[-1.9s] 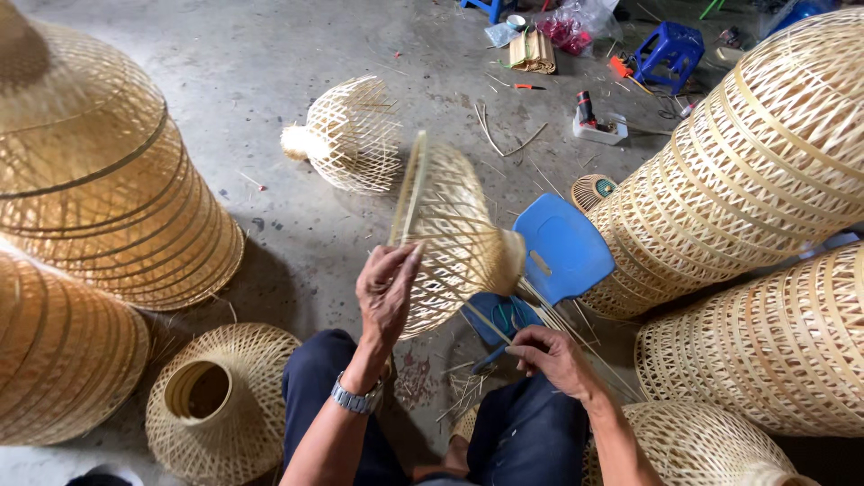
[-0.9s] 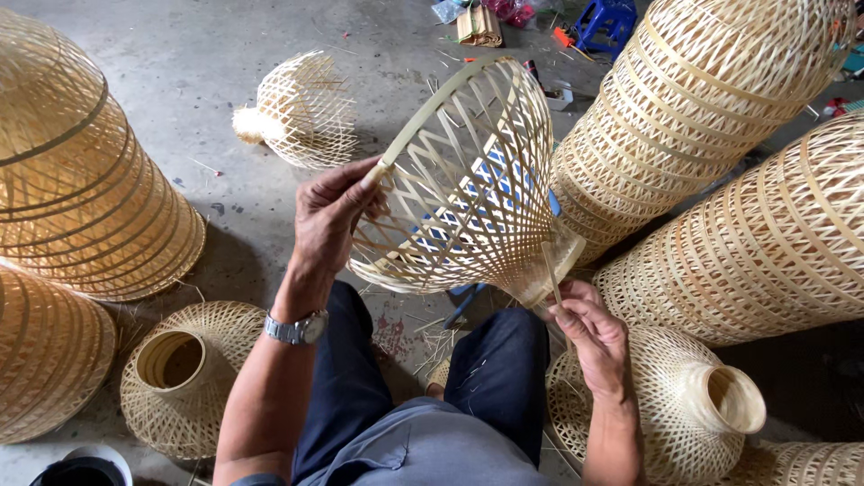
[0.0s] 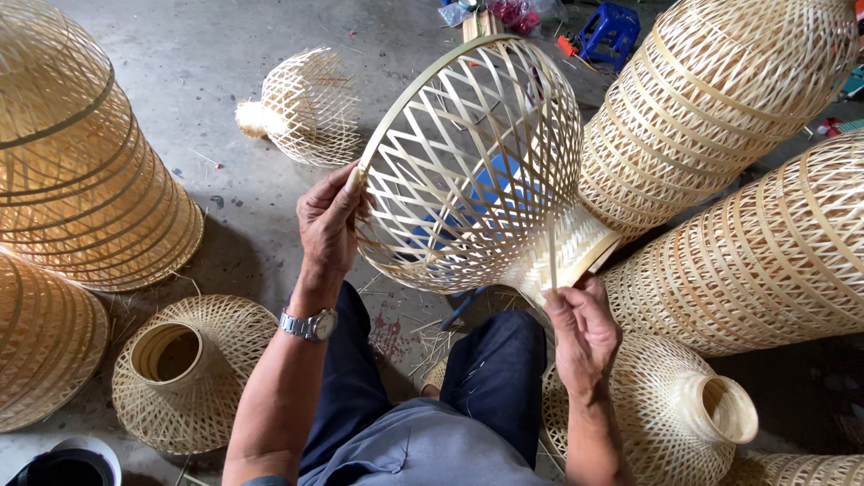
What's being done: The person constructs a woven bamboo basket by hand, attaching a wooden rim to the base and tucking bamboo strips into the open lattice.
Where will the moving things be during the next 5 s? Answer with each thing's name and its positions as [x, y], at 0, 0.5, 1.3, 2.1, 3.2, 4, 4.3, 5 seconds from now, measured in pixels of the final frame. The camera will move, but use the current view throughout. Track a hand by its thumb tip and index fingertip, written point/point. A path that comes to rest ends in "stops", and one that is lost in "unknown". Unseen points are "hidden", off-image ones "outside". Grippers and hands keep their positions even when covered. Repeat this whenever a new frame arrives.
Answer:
bell-shaped woven bamboo basket with rim: [479, 178] [483, 196] [496, 183] [508, 188] [507, 198] [502, 197] [502, 199] [520, 189]
thin bamboo strip: [555, 289] [576, 251] [610, 235] [619, 253] [605, 261] [604, 274] [601, 277] [613, 291]
left hand: [354, 184]/[360, 162] [375, 172]/[385, 152] [383, 190]/[402, 174] [427, 228]/[414, 196] [460, 235]/[447, 210] [383, 205]/[393, 186] [415, 197]/[410, 180] [412, 222]/[407, 190]
right hand: [550, 300]/[549, 299] [573, 256]/[568, 258] [615, 214]/[610, 215] [624, 239]/[620, 240] [603, 257]/[599, 253] [614, 259]/[605, 256] [604, 265]/[595, 269] [618, 284]/[615, 281]

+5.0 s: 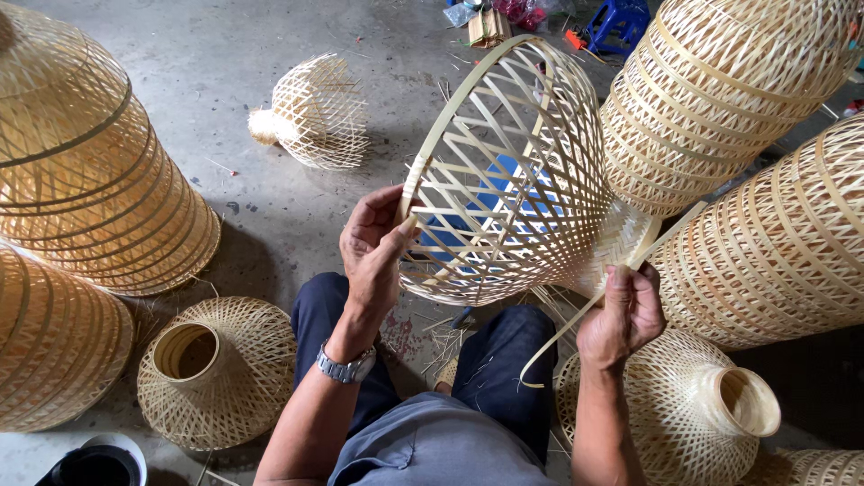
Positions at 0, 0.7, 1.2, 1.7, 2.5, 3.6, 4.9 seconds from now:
bell-shaped woven bamboo basket with rim: [516, 182] [522, 184] [516, 196] [515, 195] [519, 192] [509, 199] [499, 193]
thin bamboo strip: [616, 281] [619, 291] [612, 294] [611, 294] [613, 295] [603, 289] [599, 225]
right hand: [620, 273]/[617, 271] [621, 285]/[616, 284] [615, 290]/[608, 289] [612, 292]/[606, 290] [616, 296]/[610, 294] [601, 290]/[595, 292] [613, 204]/[606, 210]

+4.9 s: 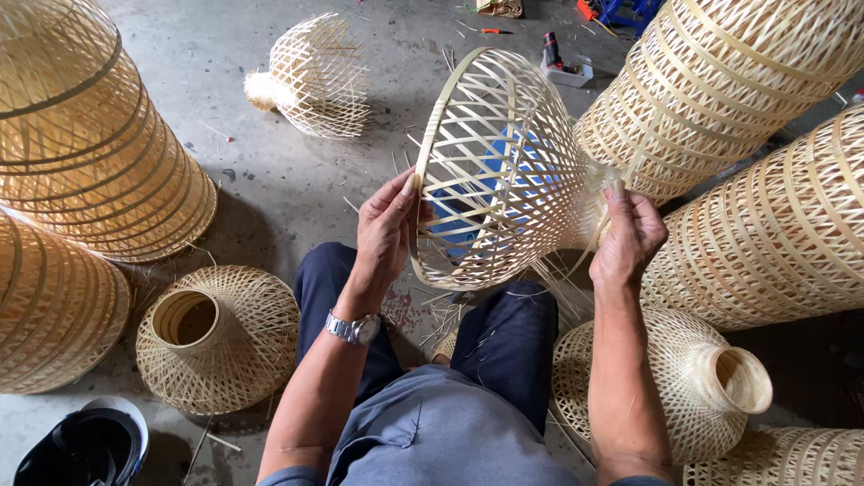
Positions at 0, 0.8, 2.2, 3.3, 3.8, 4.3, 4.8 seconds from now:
bell-shaped woven bamboo basket with rim: [506, 173] [519, 168] [519, 182] [525, 186] stops
thin bamboo strip: [605, 209] [627, 224] [631, 239] [636, 243] stops
left hand: [409, 188]/[420, 168] [423, 209]/[420, 183] [409, 204]/[424, 183] [435, 210]/[442, 191] [441, 212]/[446, 199] [431, 202]/[445, 195] [444, 205]/[452, 187]
right hand: [620, 188]/[613, 194] [635, 216]/[628, 219] [635, 237]/[629, 241] [639, 239]/[636, 241] stops

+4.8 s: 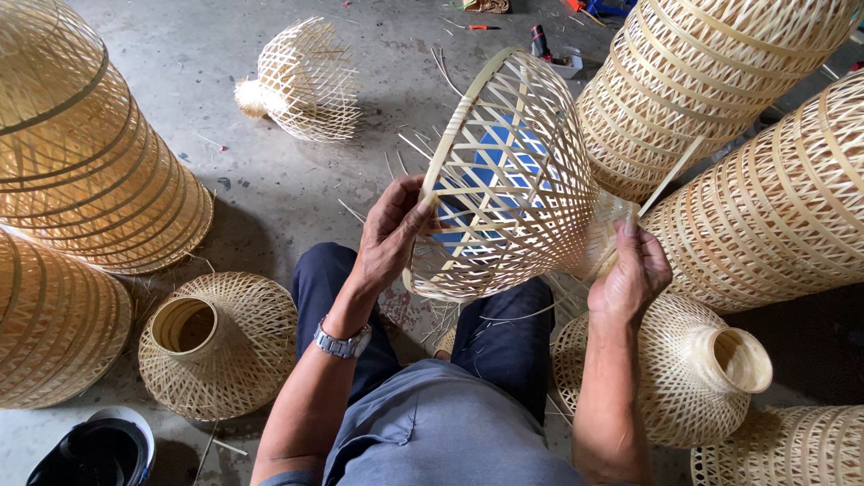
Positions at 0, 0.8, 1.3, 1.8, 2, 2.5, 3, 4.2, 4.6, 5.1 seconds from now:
bell-shaped woven bamboo basket with rim: [513, 181] [508, 187] [510, 187] [511, 186] [509, 186] [505, 191] [504, 192] [501, 188] [511, 164] [511, 162]
thin bamboo strip: [628, 229] [625, 233] [623, 232] [620, 236] [621, 237] [618, 238] [616, 239] [613, 237] [627, 209] [624, 216]
left hand: [427, 202]/[436, 183] [422, 206]/[428, 174] [450, 216]/[414, 155] [451, 213]/[416, 161] [423, 187]/[411, 155] [432, 176]/[431, 167] [430, 177]/[431, 164] [418, 168]/[423, 157] [399, 193]/[423, 181] [418, 185]/[421, 174]
right hand: [628, 225]/[629, 226] [624, 228]/[626, 226] [624, 228]/[621, 231] [620, 233]/[616, 233] [625, 233]/[620, 233] [619, 236]/[612, 237] [619, 234]/[613, 234] [614, 231]/[605, 235] [630, 196]/[631, 198] [631, 202]/[625, 209]

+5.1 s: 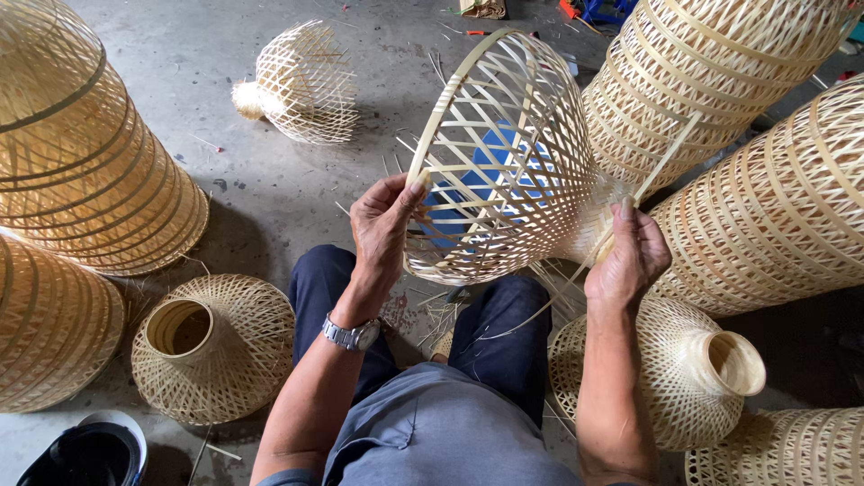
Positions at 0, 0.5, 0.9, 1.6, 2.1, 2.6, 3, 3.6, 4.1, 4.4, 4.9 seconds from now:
bell-shaped woven bamboo basket with rim: [510, 165] [511, 171] [518, 171] [517, 163] [520, 173] [483, 177] [456, 257] [456, 251] [453, 244] stops
thin bamboo strip: [622, 219] [624, 224] [634, 229] [627, 248] [713, 307] [585, 286] [557, 325] [575, 321] [653, 392] [658, 380] [527, 287]
left hand: [418, 187]/[421, 176] [422, 197]/[424, 176] [415, 199]/[425, 177] [391, 188]/[396, 165] [402, 141]/[412, 119] [393, 129]/[405, 117] [421, 164]/[428, 161] [450, 193]/[424, 127] [452, 231]/[416, 139] [444, 228]/[407, 133] [436, 228]/[404, 141]
right hand: [628, 205]/[623, 212] [632, 215]/[628, 219] [639, 223]/[635, 230] [634, 250]/[635, 248] [725, 291]/[708, 298] [589, 306]/[585, 297] [559, 336]/[546, 335] [583, 346]/[583, 324] [572, 339]/[561, 314] [553, 319]/[534, 299] [541, 311]/[532, 287]

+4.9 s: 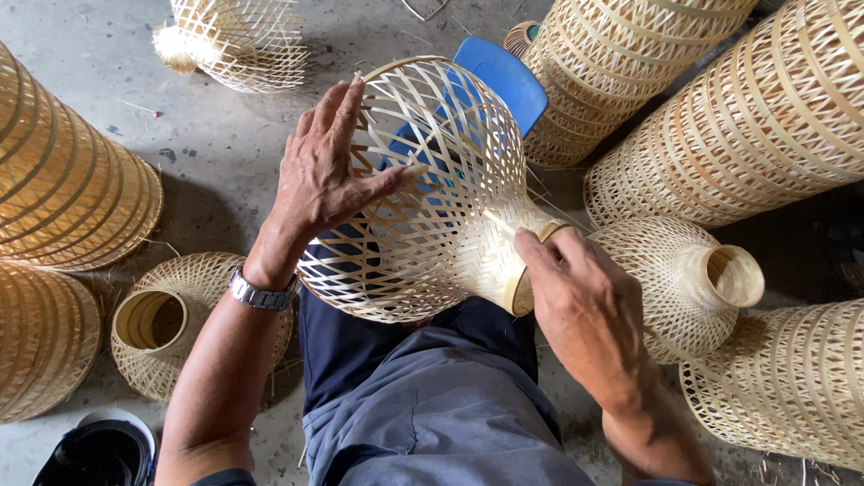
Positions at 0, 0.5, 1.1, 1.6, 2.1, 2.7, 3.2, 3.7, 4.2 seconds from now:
bell-shaped woven bamboo basket with rim: [425, 196] [426, 193] [449, 173] [465, 201] [479, 224] [485, 225] stops
thin bamboo strip: [520, 236] [544, 239] [582, 265] [618, 289] [625, 285] [636, 293] [643, 292] [644, 295] [645, 303]
left hand: [410, 180]/[356, 78] [370, 127]/[334, 69] [317, 147]/[270, 93] [312, 242]/[386, 199] [305, 253]/[413, 236] [393, 228]/[459, 230] [393, 228]/[465, 235] unknown
right hand: [538, 261]/[525, 235] [547, 245]/[552, 221] [533, 259]/[536, 260] [566, 256]/[578, 244] [572, 259]/[587, 247] [583, 264]/[602, 254] [591, 266]/[609, 262] [587, 269]/[604, 265] [591, 275]/[609, 263]

